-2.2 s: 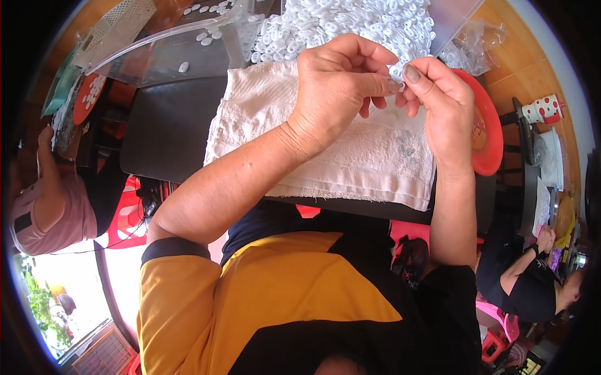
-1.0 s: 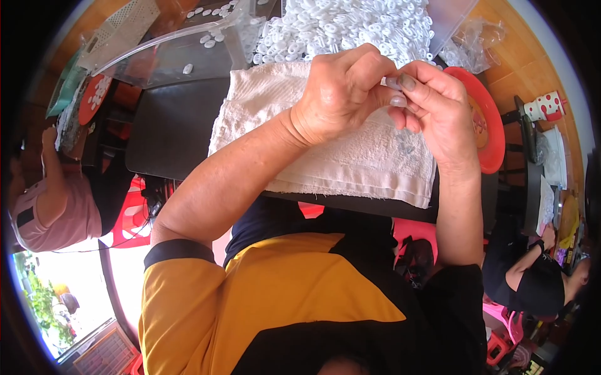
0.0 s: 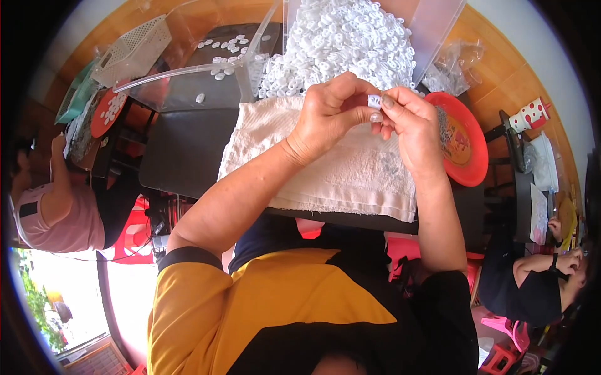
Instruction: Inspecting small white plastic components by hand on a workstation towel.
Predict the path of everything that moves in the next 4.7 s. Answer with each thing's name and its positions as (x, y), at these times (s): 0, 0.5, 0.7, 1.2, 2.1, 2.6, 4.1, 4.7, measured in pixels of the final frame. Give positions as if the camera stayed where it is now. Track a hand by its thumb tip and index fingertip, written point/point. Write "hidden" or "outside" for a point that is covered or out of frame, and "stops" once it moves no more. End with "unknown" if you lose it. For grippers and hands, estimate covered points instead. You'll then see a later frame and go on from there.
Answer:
small white plastic component: (375, 101) (374, 101) (373, 97) (265, 15) hidden hidden hidden hidden
handful of white plastic components: hidden hidden hidden hidden (331, 72) (345, 115) (347, 132) (347, 132)
left hand: (378, 113)/(376, 97) (380, 113)/(374, 100) (373, 110)/(371, 94) (375, 121)/(373, 111) (366, 120)/(370, 114) (331, 80)/(337, 77) (336, 80)/(340, 78) (343, 87)/(347, 84)
right hand: (386, 96)/(376, 105) (384, 101)/(376, 108) (388, 95)/(381, 100) (275, 8)/(273, 10) (339, 82)/(327, 70) (359, 104)/(348, 86) (393, 133)/(390, 129) (380, 132)/(373, 127)

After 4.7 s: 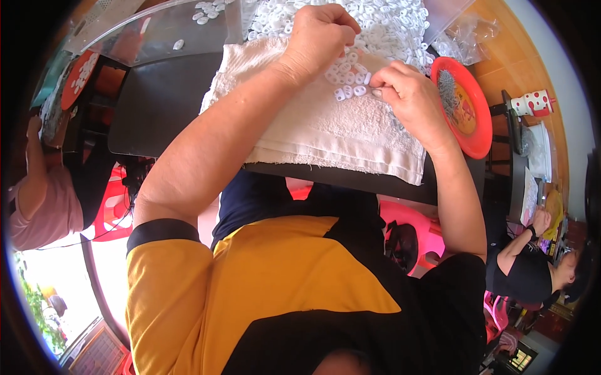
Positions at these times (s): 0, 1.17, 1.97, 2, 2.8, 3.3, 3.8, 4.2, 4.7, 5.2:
left hand: (349, 34)/(353, 32) (357, 57)/(357, 56) (334, 96)/(336, 87) (338, 95)/(339, 86) (370, 49)/(373, 45) (370, 49)/(371, 46) (367, 47)/(367, 43) (368, 46)/(366, 45) (368, 46)/(368, 43) (365, 41)/(364, 40)
right hand: (386, 87)/(379, 81) (385, 57)/(380, 55) (373, 67)/(374, 68) (374, 66)/(375, 68) (384, 50)/(380, 57) (384, 50)/(383, 55) (384, 50)/(379, 51) (385, 50)/(381, 48) (378, 50)/(378, 49) (391, 44)/(389, 40)

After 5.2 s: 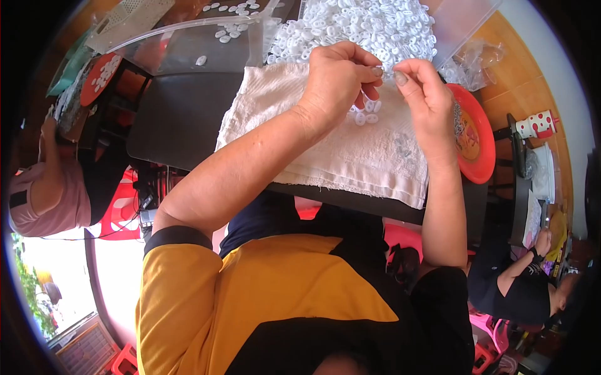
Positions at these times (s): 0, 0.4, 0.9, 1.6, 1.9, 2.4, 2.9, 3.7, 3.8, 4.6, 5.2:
small white plastic component: hidden hidden hidden hidden hidden hidden (403, 76) (399, 76) (398, 76) (399, 77) (397, 90)
left hand: (377, 70)/(376, 69) (383, 75)/(382, 76) (379, 70)/(380, 71) (382, 72)/(381, 75) (365, 56)/(365, 58) (361, 54)/(360, 56) (382, 71)/(381, 76) (386, 74)/(380, 74) (386, 75)/(380, 74) (401, 87)/(401, 71) (408, 106)/(396, 90)
right hand: (401, 74)/(399, 70) (397, 78)/(399, 78) (397, 71)/(392, 73) (389, 74)/(386, 79) (397, 77)/(396, 77) (380, 89)/(382, 86) (409, 72)/(401, 69) (407, 73)/(400, 70) (405, 73)/(399, 71) (413, 71)/(400, 78) (411, 81)/(397, 93)

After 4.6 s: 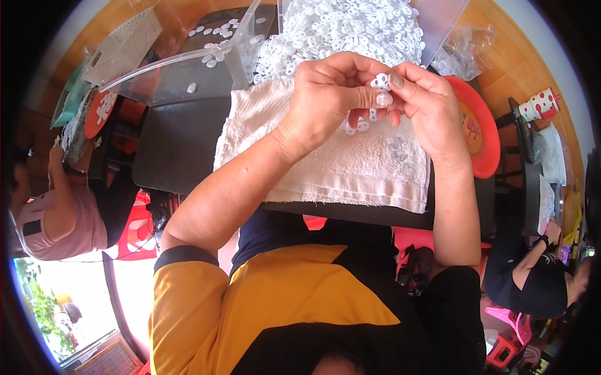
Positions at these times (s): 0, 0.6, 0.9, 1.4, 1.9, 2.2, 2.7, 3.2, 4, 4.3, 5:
small white plastic component: (381, 82) (379, 96) (377, 92) (377, 92) (373, 89) (377, 77) (373, 86) (388, 117) stops
left hand: (384, 92)/(383, 75) (391, 112)/(376, 97) (389, 108)/(374, 93) (388, 111)/(372, 89) (385, 105)/(371, 85) (371, 78)/(368, 83) (367, 87)/(368, 93) (363, 80)/(364, 86) (365, 78)/(365, 81) (360, 74)/(358, 78) (368, 78)/(366, 80)
right hand: (395, 73)/(383, 82) (391, 85)/(380, 100) (387, 85)/(377, 100) (389, 80)/(382, 94) (382, 81)/(375, 94) (388, 74)/(380, 78) (380, 81)/(374, 82) (390, 89)/(387, 84) (375, 79)/(374, 83) (383, 72)/(384, 68) (374, 75)/(374, 82)

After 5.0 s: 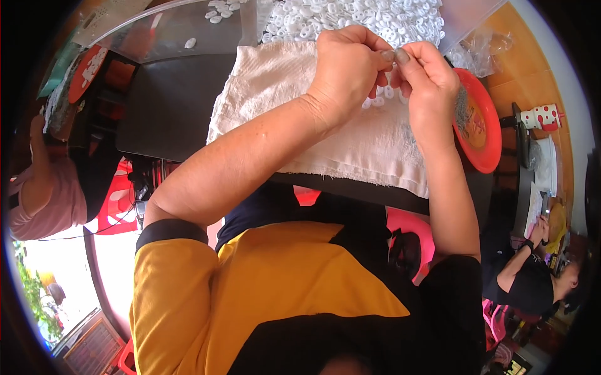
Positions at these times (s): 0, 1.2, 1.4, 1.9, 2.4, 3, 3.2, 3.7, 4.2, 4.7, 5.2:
small white plastic component: (404, 97) (404, 97) (404, 97) (404, 97) (404, 97) (408, 73) (401, 72) (414, 66) (404, 61) (408, 57) (416, 64)
left hand: (391, 57)/(388, 59) (379, 54)/(380, 55) (380, 56)/(380, 56) (380, 55)/(378, 55) (371, 49)/(371, 50) (388, 64)/(384, 63) (386, 63)/(382, 62) (391, 61)/(388, 61) (392, 59)/(387, 60) (401, 61)/(396, 55) (413, 73)/(416, 56)
right hand: (398, 56)/(396, 63) (406, 51)/(399, 57) (403, 54)/(400, 62) (394, 53)/(392, 62) (416, 92)/(419, 91) (405, 81)/(413, 79) (402, 80)/(407, 78) (423, 67)/(419, 66) (414, 63)/(411, 55) (421, 57)/(408, 58) (429, 58)/(414, 68)

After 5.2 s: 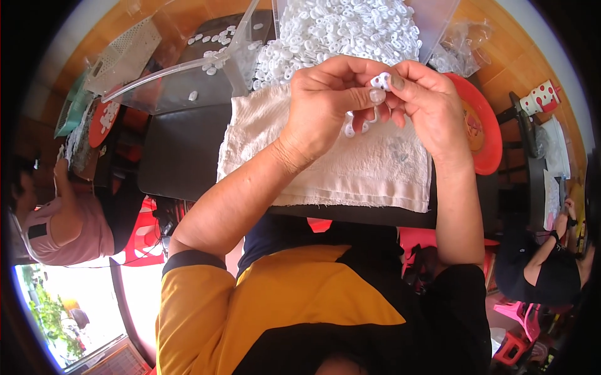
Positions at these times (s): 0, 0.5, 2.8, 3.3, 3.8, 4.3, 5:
small white plastic component: (381, 82) (379, 84) (374, 80) (381, 87) (378, 99) (367, 89) (374, 83)
left hand: (381, 91)/(383, 73) (371, 92)/(376, 71) (369, 94)/(371, 63) (386, 105)/(385, 76) (388, 117)/(380, 96) (384, 101)/(375, 83) (381, 96)/(379, 77)
right hand: (394, 72)/(384, 85) (391, 71)/(381, 81) (383, 81)/(377, 84) (397, 75)/(386, 86) (392, 91)/(380, 103) (387, 86)/(370, 95) (385, 80)/(379, 88)

